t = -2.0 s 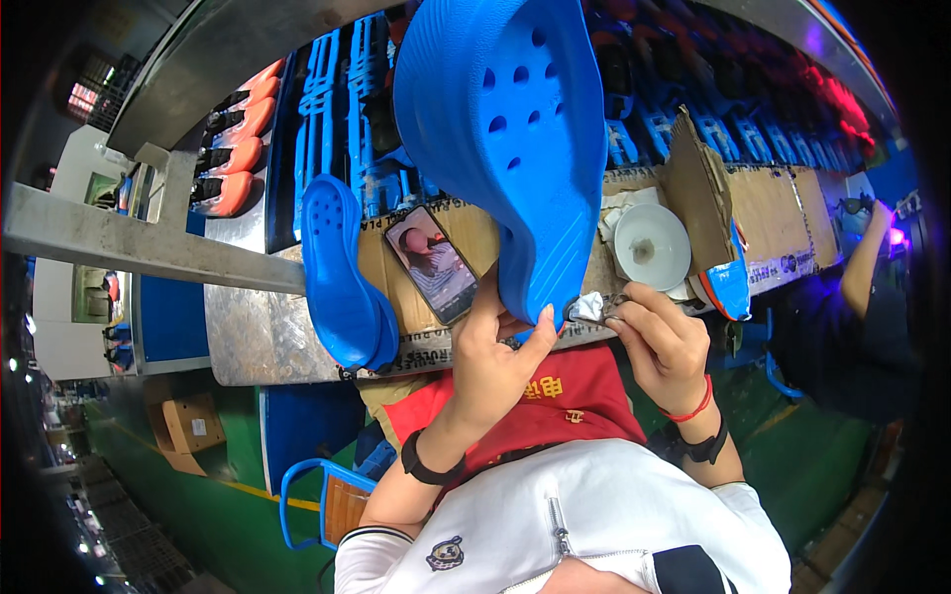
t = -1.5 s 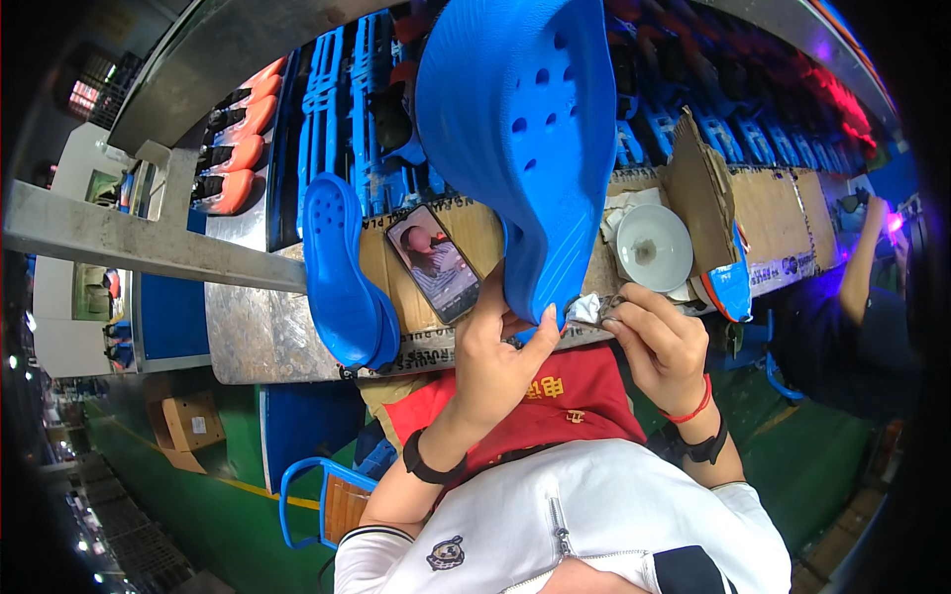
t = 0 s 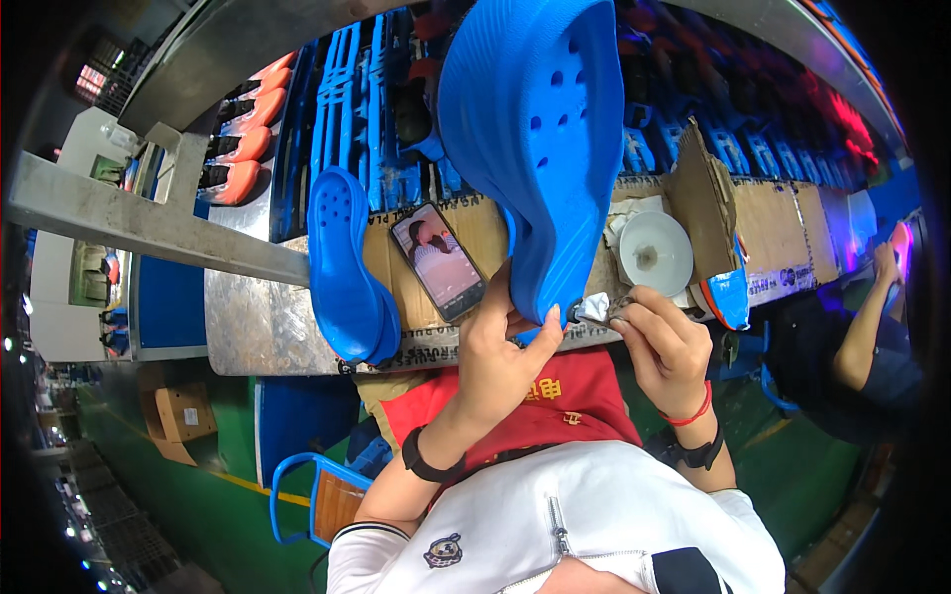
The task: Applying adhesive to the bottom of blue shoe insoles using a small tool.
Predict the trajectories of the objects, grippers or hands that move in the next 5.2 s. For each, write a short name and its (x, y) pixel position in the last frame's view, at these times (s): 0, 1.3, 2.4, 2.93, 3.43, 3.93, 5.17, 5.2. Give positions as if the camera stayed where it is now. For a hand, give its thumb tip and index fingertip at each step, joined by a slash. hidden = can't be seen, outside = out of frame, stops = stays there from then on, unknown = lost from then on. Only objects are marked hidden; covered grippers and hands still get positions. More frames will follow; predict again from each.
metal clip applicator with white cloth: (599, 307) (630, 289) (638, 249) (647, 260) (611, 301) (604, 302) hidden hidden
blue shoe sole with orange edge: (340, 264) (340, 264) (340, 262) (505, 188) (527, 163) (587, 156) stops
right hand: (622, 323)/(630, 311) (647, 305)/(652, 300) (643, 258)/(648, 253) (657, 268)/(662, 262) (632, 317)/(641, 305) (623, 317)/(633, 303) unknown

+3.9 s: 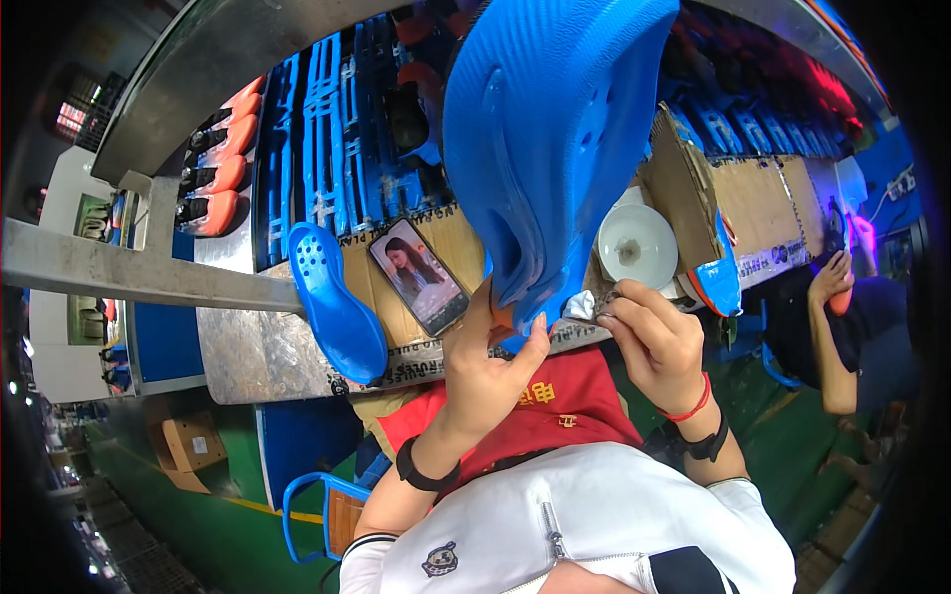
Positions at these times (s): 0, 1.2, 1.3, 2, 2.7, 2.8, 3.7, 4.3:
metal clip applicator with white cloth: (585, 306) hidden hidden (589, 306) (611, 294) (613, 295) (661, 264) (650, 270)
blue shoe sole with orange edge: (557, 156) (551, 160) (551, 160) (556, 158) (566, 159) (555, 148) (380, 21) outside

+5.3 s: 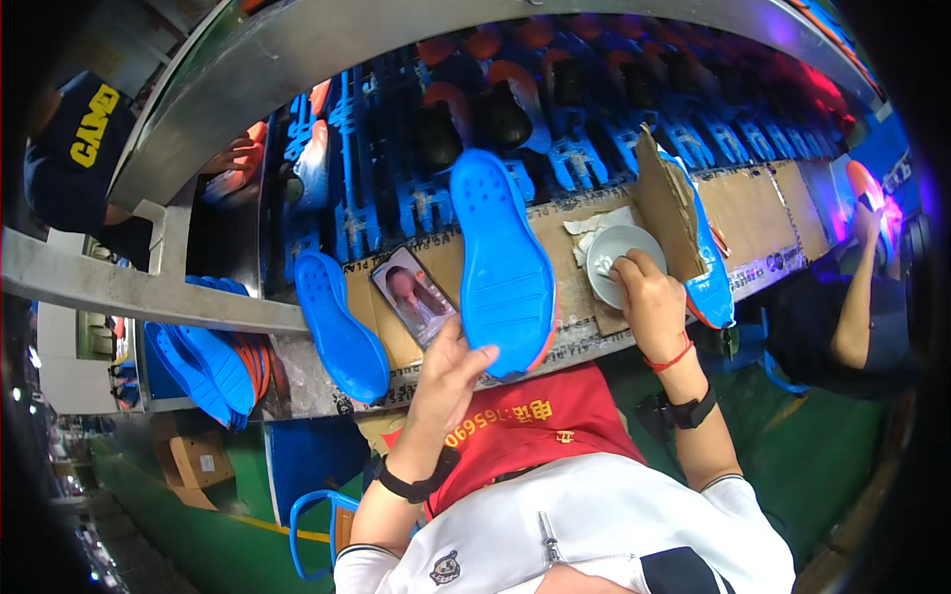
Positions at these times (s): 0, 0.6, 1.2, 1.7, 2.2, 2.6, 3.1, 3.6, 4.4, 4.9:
metal clip applicator with white cloth: (609, 267) (625, 273) (590, 328) (573, 339) (579, 331) (585, 329) (590, 328) (577, 340) stops
blue shoe sole with orange edge: (502, 264) (495, 222) (493, 201) (506, 199) (520, 201) (530, 200) (525, 203) (527, 201) (533, 195) (535, 196)
left hand: (497, 349)/(483, 303) (536, 343)/(508, 285) (536, 338)/(498, 291) (535, 340)/(499, 285) (538, 342)/(501, 284) (543, 343)/(509, 290) stops
right hand: (617, 276)/(621, 270) (640, 285)/(645, 278) (613, 340)/(619, 329) (594, 350)/(599, 337) (600, 343)/(604, 331) (607, 342)/(612, 330) (611, 340)/(618, 330) (601, 352)/(605, 341) stops

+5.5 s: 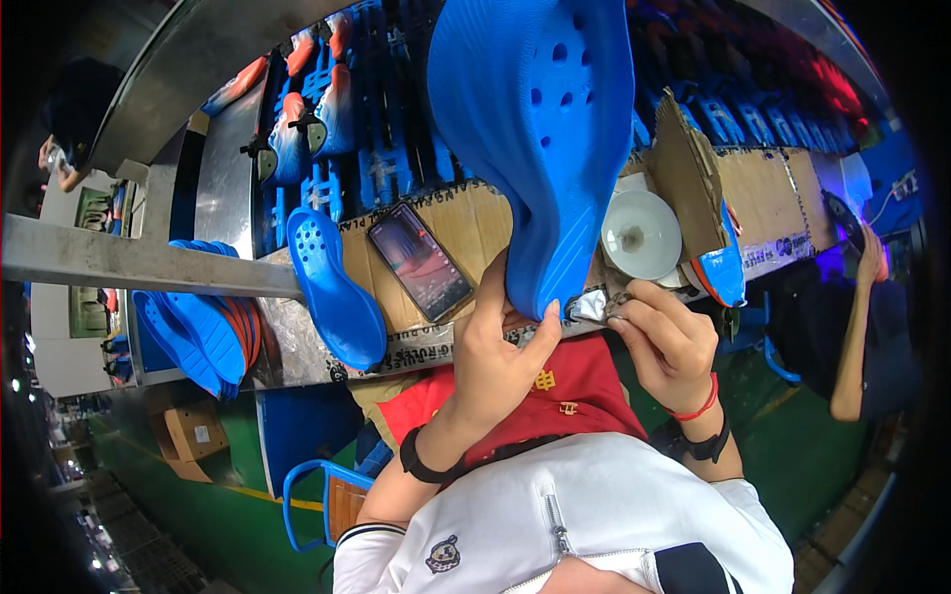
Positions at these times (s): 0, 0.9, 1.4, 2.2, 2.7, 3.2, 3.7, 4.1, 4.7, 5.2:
metal clip applicator with white cloth: (594, 306) (607, 294) (593, 307) (594, 297) (624, 276) (664, 267) (635, 271) (593, 283) (589, 290) (582, 281)
blue shoe sole with orange edge: (550, 153) (561, 146) (564, 145) (551, 151) (511, 144) hidden hidden hidden hidden hidden
stack of blue and orange soles: (218, 321) (218, 321) (218, 321) (218, 321) (218, 321) (218, 321) (218, 321) (218, 321) (220, 321) (270, 396)
left hand: (553, 308)/(517, 246) (556, 308)/(520, 245) (557, 306)/(521, 243) (554, 306)/(522, 259) (541, 298)/(486, 234) unknown
right hand: (620, 319)/(628, 307) (627, 307)/(635, 299) (621, 317)/(627, 307) (618, 313)/(625, 303) (645, 292)/(655, 284) (678, 291)/(690, 286) (659, 286)/(666, 280) (618, 295)/(622, 288) (611, 303)/(617, 296) (606, 291)/(609, 284)

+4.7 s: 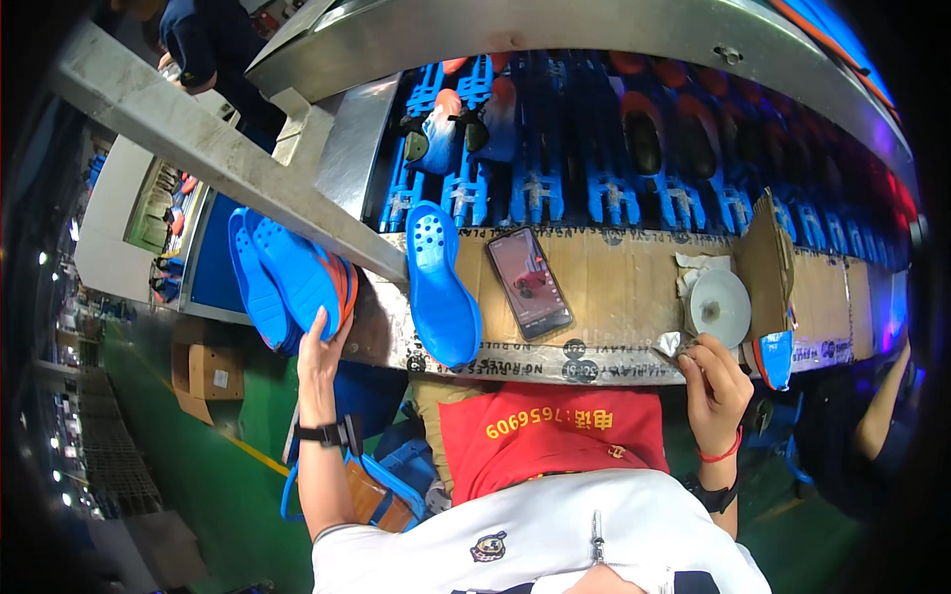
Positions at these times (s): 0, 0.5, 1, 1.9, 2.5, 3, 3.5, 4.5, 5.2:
metal clip applicator with white cloth: (673, 343) (669, 334) (699, 334) (716, 309) (701, 309) (713, 317) (680, 335) stops
blue shoe sole with orange edge: (441, 285) (441, 285) (441, 285) (438, 287) (557, 235) (679, 201) (678, 191) (686, 200) (690, 200)
stack of blue and orange soles: (308, 278) (343, 362) (608, 256) (666, 352) stops
left hand: (319, 312)/(326, 303) (374, 456)/(370, 416) (599, 369)/(587, 335) (420, 345)/(397, 321) (540, 357)/(524, 296) (644, 334)/(627, 273) (644, 329)/(622, 283) (643, 337)/(621, 283) (647, 335)/(627, 288)
right hand: (687, 358)/(695, 353) (685, 347)/(690, 341) (713, 349)/(719, 343) (724, 318)/(730, 312) (708, 317)/(712, 313) (722, 328)/(726, 320) (694, 355)/(706, 345) stops

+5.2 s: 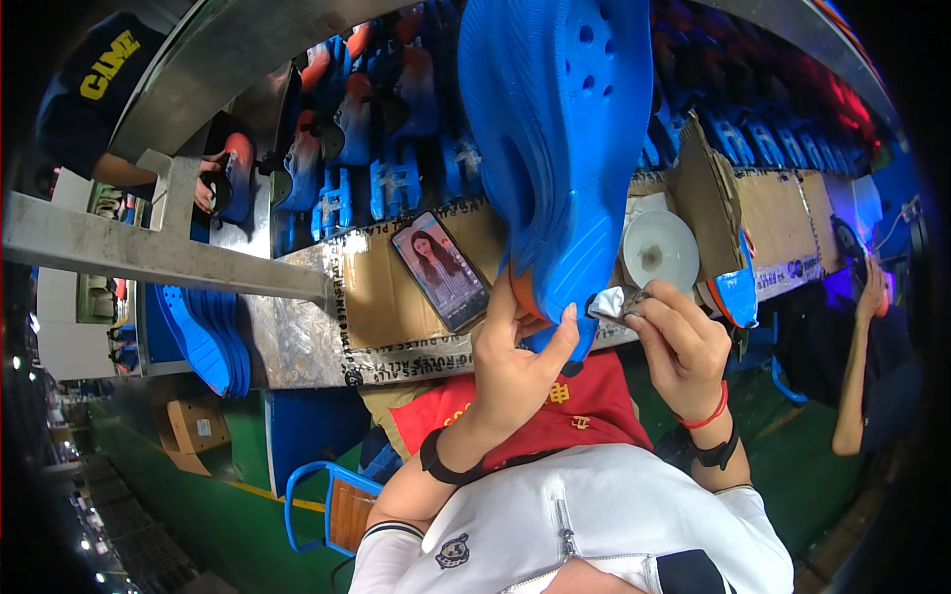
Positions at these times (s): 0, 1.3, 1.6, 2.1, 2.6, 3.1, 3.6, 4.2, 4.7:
metal clip applicator with white cloth: (614, 303) (611, 304) (626, 302) (621, 297) (673, 288) (651, 286) (633, 287) (629, 295) (617, 284)
blue shoe sole with orange edge: (565, 156) (551, 156) (554, 157) (571, 133) outside hidden hidden hidden hidden
stack of blue soles: (205, 337) (205, 337) (205, 337) (205, 337) (205, 337) (205, 337) (209, 327) (205, 316) (300, 387)
left hand: (572, 310)/(537, 262) (569, 311)/(531, 257) (572, 316)/(533, 257) (574, 308)/(542, 263) outside (312, 204)/(226, 155) (212, 369)/(223, 377) (224, 349)/(232, 340) (323, 459)/(319, 428)
right hand: (637, 318)/(645, 305) (634, 323)/(643, 311) (645, 320)/(656, 307) (644, 313)/(655, 304) (687, 310)/(699, 306) (673, 302)/(681, 295) (653, 305)/(661, 296) (649, 310)/(656, 304) (641, 296)/(646, 289)

